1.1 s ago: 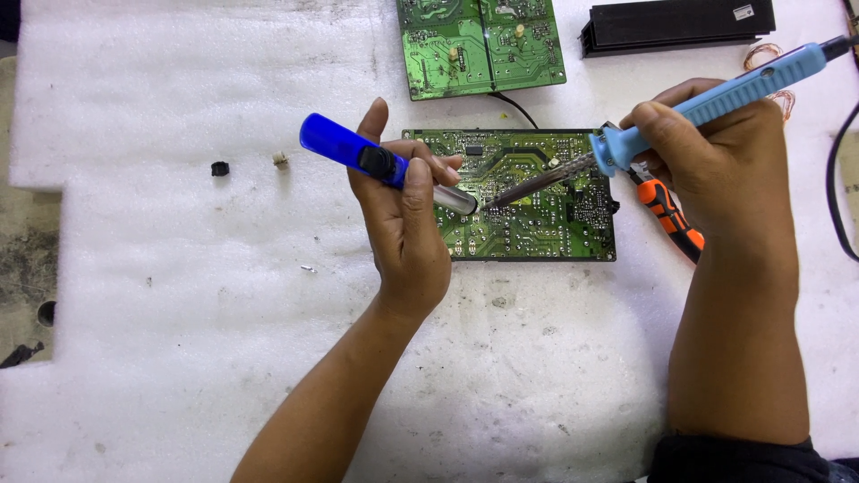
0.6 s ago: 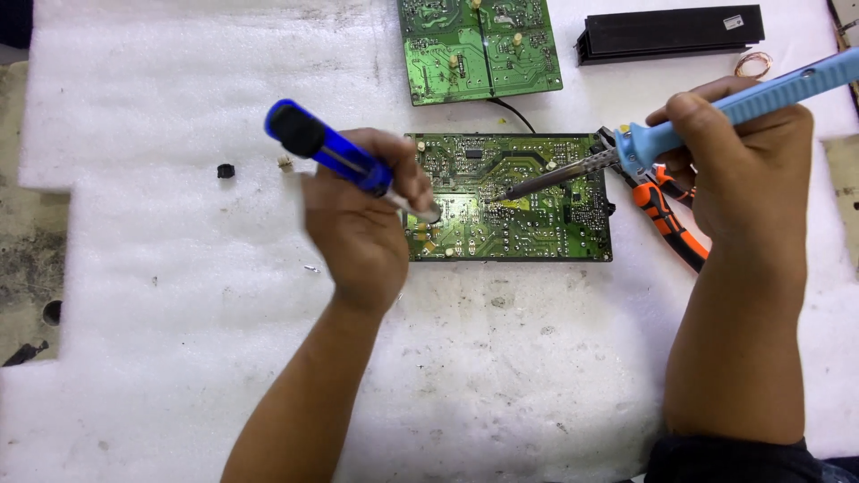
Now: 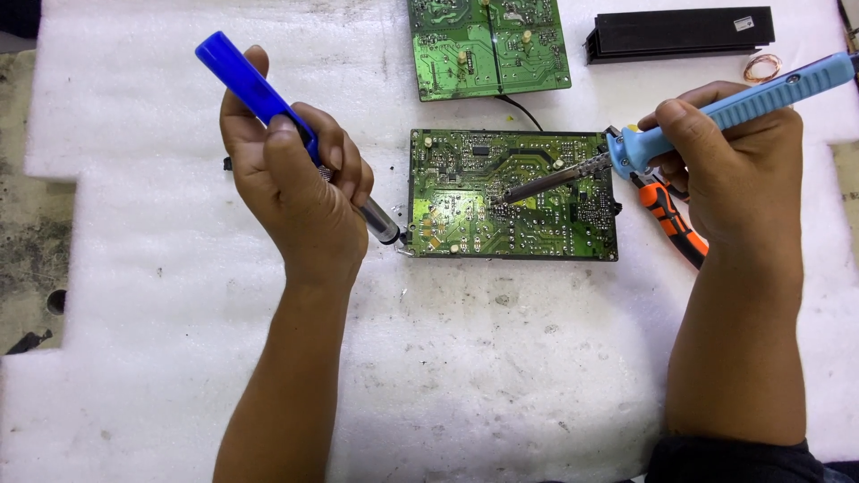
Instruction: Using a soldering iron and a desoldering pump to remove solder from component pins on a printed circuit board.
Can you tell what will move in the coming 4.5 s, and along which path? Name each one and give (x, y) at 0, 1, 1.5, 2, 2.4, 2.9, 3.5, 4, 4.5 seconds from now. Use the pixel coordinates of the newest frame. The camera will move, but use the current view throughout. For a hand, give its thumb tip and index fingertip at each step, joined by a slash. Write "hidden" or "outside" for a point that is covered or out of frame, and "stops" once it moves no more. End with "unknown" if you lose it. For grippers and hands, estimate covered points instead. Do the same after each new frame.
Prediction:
blue and silver desoldering pump: (303, 138) (352, 143) (373, 135) (379, 134) (388, 146) stops
light blue soldering iron: (678, 133) (656, 139) (656, 137) (660, 143) (652, 134) stops
left hand: (291, 126)/(265, 58) (386, 139)/(359, 92) (402, 135)/(389, 90) (410, 137)/(382, 82) (427, 154)/(394, 100) stops
right hand: (667, 107)/(648, 130) (646, 111)/(634, 132) (640, 111)/(629, 135) (624, 130)/(623, 142) (630, 113)/(624, 137) (636, 97)/(626, 129) (644, 93)/(632, 126) (643, 94)/(632, 123) (637, 98)/(629, 128)

